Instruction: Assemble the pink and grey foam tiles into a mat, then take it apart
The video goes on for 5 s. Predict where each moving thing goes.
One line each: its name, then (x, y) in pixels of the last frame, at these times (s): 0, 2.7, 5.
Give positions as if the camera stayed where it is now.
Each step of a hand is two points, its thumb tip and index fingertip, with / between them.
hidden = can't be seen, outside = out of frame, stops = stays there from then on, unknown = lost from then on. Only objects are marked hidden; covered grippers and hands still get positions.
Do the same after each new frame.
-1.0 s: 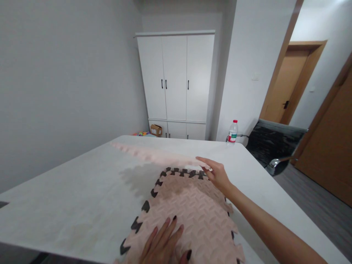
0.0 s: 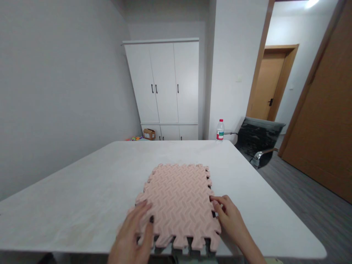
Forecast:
pink foam tile: (179, 198) (131, 145) (240, 195)
left hand: (148, 226)/(150, 209) (128, 168)/(126, 165) unknown
right hand: (216, 201)/(212, 199) (297, 219)/(298, 215) unknown

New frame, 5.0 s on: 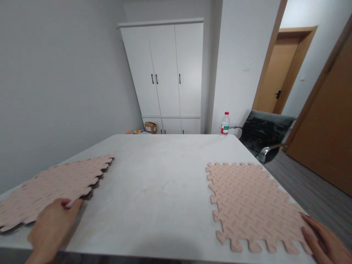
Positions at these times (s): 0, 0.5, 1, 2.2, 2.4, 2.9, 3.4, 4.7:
pink foam tile: hidden hidden (149, 188) (176, 196) stops

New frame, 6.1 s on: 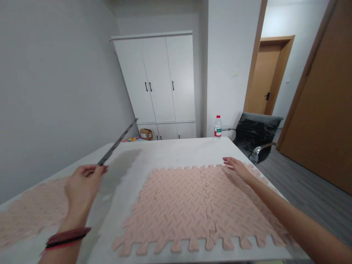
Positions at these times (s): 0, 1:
dark grey foam tile: (118, 142) (220, 151)
left hand: (103, 166)/(101, 168) (207, 162)/(204, 160)
right hand: (228, 159)/(223, 159) (240, 156)/(243, 152)

